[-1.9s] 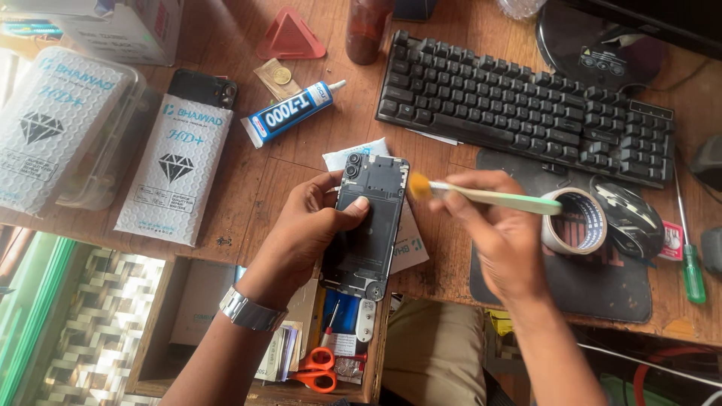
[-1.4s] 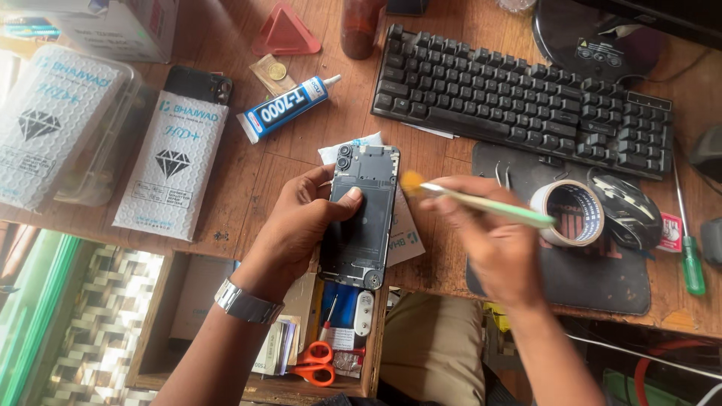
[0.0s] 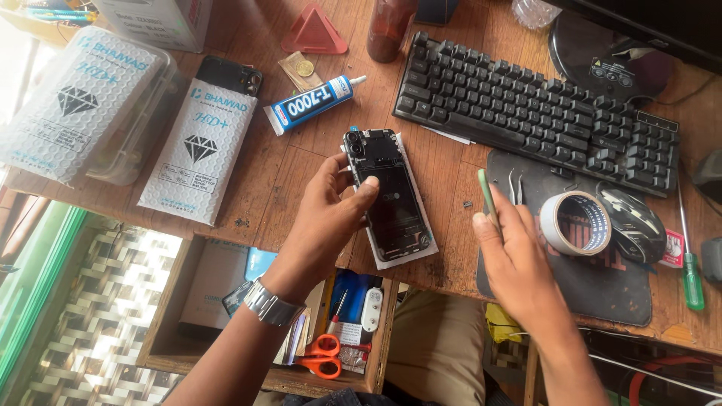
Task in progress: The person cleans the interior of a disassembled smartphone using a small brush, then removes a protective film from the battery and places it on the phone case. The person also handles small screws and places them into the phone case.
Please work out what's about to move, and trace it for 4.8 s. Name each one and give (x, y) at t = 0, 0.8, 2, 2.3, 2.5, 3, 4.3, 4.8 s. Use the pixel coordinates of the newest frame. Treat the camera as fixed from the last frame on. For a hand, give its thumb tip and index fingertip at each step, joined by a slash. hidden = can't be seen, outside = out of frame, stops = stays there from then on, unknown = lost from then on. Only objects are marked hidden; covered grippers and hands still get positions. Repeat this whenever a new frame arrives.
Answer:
disassembled smartphone: (389, 194) (385, 190) (375, 194) (374, 193) (371, 193) (372, 193) (372, 195) (380, 193)
small green-handled brush: (491, 205) (470, 205) stops
left hand: (374, 183)/(363, 154) (351, 211)/(349, 168) (354, 234)/(347, 185) (357, 236)/(347, 183) (368, 249)/(347, 181) (383, 249)/(337, 169) (365, 194)/(373, 213) (371, 201)/(376, 223)
right hand: (480, 214)/(486, 183) (426, 233)/(422, 213) (411, 241)/(406, 221) (408, 239)/(400, 219) (407, 239)/(399, 221) (422, 229)/(408, 212) (418, 226)/(413, 207) (427, 229)/(426, 211)

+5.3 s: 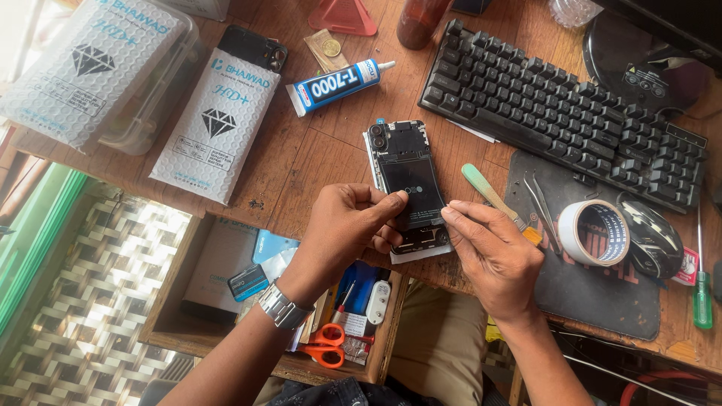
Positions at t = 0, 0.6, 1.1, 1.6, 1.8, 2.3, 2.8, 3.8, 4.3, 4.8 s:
left hand: (400, 195)/(400, 216) (399, 200)/(382, 224) (368, 216)/(368, 229) (381, 217)/(376, 223) (383, 216)/(375, 226) (387, 221)/(377, 228) (386, 224)/(377, 229) (387, 221)/(376, 224) stops
right hand: (449, 223)/(448, 208) (451, 223)/(445, 208) (454, 228)/(441, 212) (458, 229)/(440, 213) (458, 229)/(439, 213) (456, 228)/(437, 215) (460, 231)/(437, 216) (458, 232)/(434, 216) (472, 238)/(435, 225) (463, 236)/(425, 225)

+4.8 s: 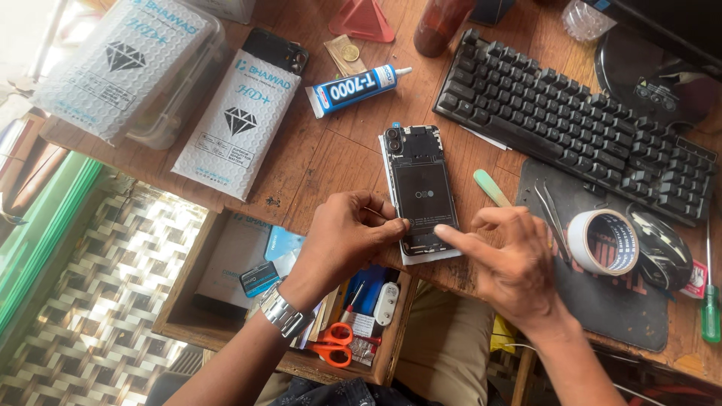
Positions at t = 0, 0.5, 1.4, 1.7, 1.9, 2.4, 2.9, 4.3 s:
disassembled smartphone: (421, 189) (420, 191) (417, 192) (418, 192) (418, 190) (472, 185) stops
white bubble-wrap sleeve: (237, 124) (237, 124) (237, 124) (237, 124) (237, 124) (237, 124) (241, 112) (329, 195)
black phone back case: (275, 52) (275, 52) (275, 52) (275, 52) (275, 52) (275, 52) (274, 47) (405, 213)
left hand: (402, 223)/(390, 225) (402, 227)/(389, 228) (398, 227)/(385, 227) (399, 226)/(386, 226) (399, 226)/(386, 227) (381, 200)/(377, 199) (287, 138)/(211, 81) (324, 245)/(359, 167)
right hand: (477, 241)/(440, 228) (468, 186)/(427, 161) (495, 235)/(441, 212) (472, 193)/(433, 169) (464, 219)/(434, 197) (423, 236)/(443, 202) (389, 251)/(423, 201) (395, 260)/(444, 181)

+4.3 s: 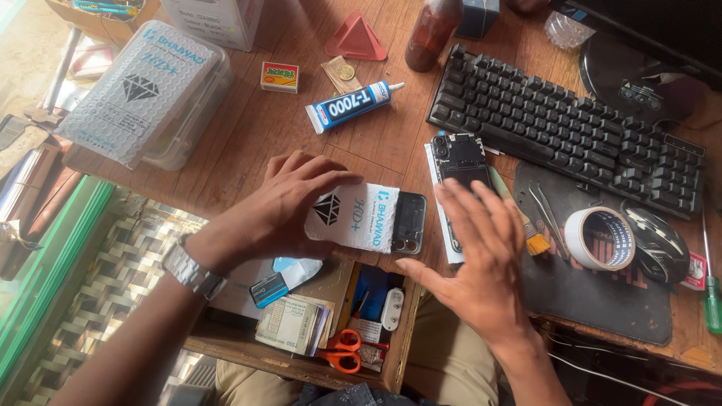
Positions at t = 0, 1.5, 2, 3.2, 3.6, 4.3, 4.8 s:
white bubble-wrap sleeve: (333, 211) (316, 185) (309, 171) (250, 175) (254, 178) (274, 160) (274, 160)
black phone back case: (406, 223) (385, 229) (381, 228) (386, 210) (378, 207) (371, 204) (371, 204)
left hand: (331, 258)/(359, 183) (288, 212)/(345, 163) (281, 195)/(340, 145) (285, 188)/(222, 140) (273, 180)/(219, 163) (253, 154)/(234, 148) (302, 189)/(305, 173)
right hand: (400, 269)/(441, 191) (392, 281)/(423, 220) (397, 292)/(437, 233) (371, 274)/(433, 231) (358, 283)/(427, 229) (347, 279)/(414, 231) (396, 235)/(404, 213)

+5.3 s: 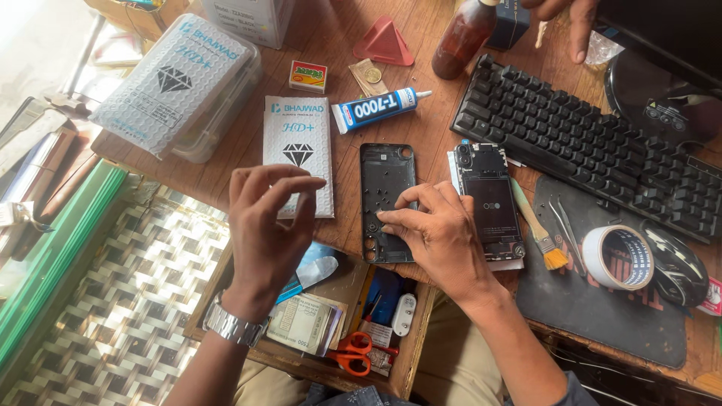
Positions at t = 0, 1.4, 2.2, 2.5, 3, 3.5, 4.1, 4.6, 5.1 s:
small metal shield plate: (380, 217) (390, 195) (576, 223) (565, 222) (551, 222) stops
left hand: (310, 194)/(319, 185) (306, 191)/(284, 164) (328, 199)/(312, 173) (385, 230)/(382, 210) (350, 228)/(347, 213) (337, 227)/(334, 212) (361, 258)/(361, 240) (349, 255)/(351, 234) (360, 255)/(352, 227)
right hand: (385, 232)/(379, 219) (386, 193)/(387, 188) (578, 232)/(582, 219) (570, 232)/(574, 218) (561, 224)/(567, 219) (540, 223)/(544, 209) (388, 191)/(383, 179) (376, 186)/(380, 183) (367, 195)/(369, 169)

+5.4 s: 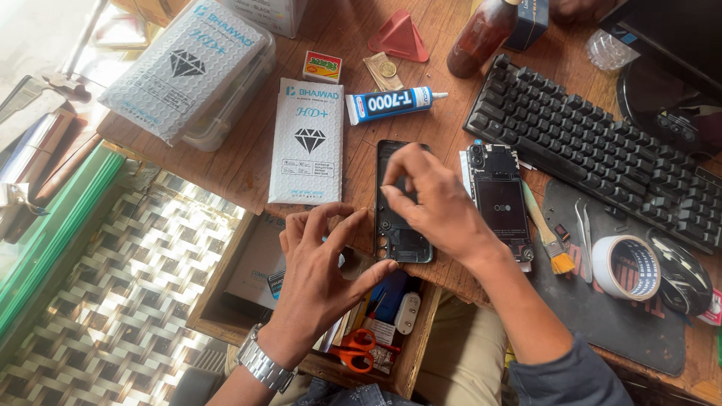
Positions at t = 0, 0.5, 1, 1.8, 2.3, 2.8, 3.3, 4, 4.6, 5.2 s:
right hand: (386, 189)/(395, 172) (410, 200)/(423, 188) (388, 207)/(397, 195) (468, 208)/(488, 207) (593, 276)/(618, 289) (609, 265)/(634, 274) (579, 204)/(595, 201) (582, 208)/(593, 196) (413, 173)/(414, 163) (406, 179)/(418, 158)

